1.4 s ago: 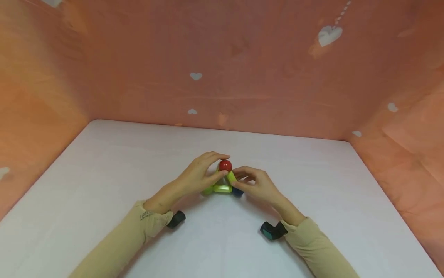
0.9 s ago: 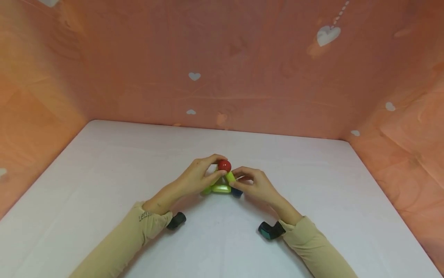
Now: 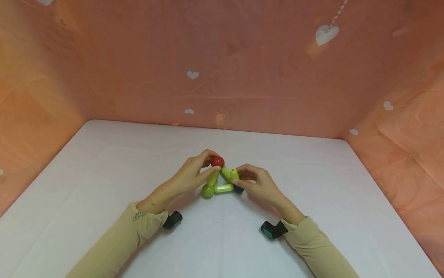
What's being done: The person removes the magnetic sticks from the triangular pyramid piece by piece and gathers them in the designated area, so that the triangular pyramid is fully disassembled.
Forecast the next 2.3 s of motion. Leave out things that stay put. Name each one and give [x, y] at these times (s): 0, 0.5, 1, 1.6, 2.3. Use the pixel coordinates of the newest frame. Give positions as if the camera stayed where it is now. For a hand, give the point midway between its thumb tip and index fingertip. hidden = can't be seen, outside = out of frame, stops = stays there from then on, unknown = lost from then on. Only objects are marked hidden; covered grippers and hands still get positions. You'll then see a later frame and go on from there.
red magnetic ball: [217, 162] [212, 159] [206, 158] [201, 160] [196, 163]
left hand: [217, 164] [214, 158] [207, 157] [201, 159] [196, 162]
right hand: [231, 178] [237, 175] [243, 172] [248, 170] [253, 175]

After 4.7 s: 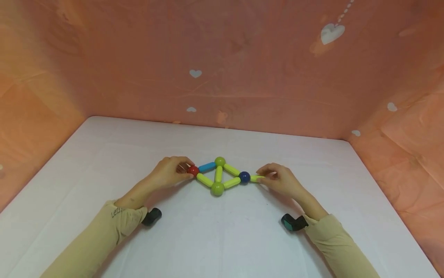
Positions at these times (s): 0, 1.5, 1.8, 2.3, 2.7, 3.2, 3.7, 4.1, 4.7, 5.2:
right hand: [255, 177] [220, 161] [214, 162] [205, 165] [204, 167] [204, 167] [209, 161] [211, 160] [211, 169] [207, 179]

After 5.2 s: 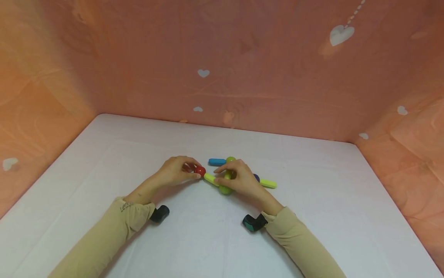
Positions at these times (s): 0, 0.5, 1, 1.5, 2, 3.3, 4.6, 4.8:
red magnetic ball: [200, 171] [200, 171] [200, 171] [201, 171] [199, 171] [197, 146] [195, 137] [195, 138]
blue magnetic stick: [217, 162] [217, 162] [217, 162] [217, 162] [222, 164] [225, 166] stops
lime green magnetic stick: [212, 179] [212, 179] [212, 179] [213, 179] [219, 183] stops
magnetic stick and ball pyramid frame: [233, 178] [233, 178] [234, 177] [235, 177] [239, 179] [241, 179] stops
left hand: [197, 173] [197, 172] [198, 172] [198, 172] [196, 170] [194, 147] [192, 136] [192, 136]
right hand: [213, 178] [212, 183] [212, 182] [214, 182] [220, 185] [223, 182] stops

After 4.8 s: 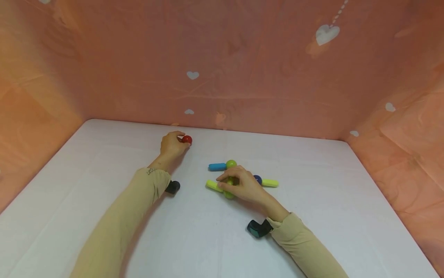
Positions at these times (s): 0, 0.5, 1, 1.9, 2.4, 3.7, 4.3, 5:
left hand: [183, 139] [181, 140] [178, 141] [183, 147] [197, 155] [214, 169] [214, 168] [206, 171]
right hand: [216, 184] [216, 185] [217, 186] [229, 171] [230, 167] stops

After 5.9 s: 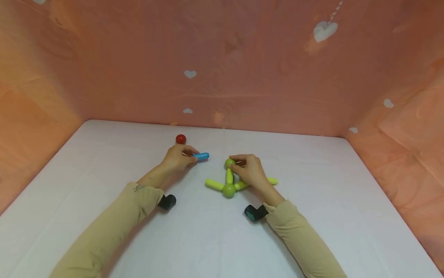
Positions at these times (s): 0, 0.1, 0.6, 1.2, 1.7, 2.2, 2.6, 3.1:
blue magnetic stick: [201, 156] [198, 155] [185, 155] stops
left hand: [194, 157] [191, 156] [179, 155] [176, 157] [177, 156] [182, 157] [192, 166] [203, 177]
right hand: [227, 162] [226, 162] [226, 162] [226, 162] [227, 162] [230, 161] [232, 170] [230, 180]

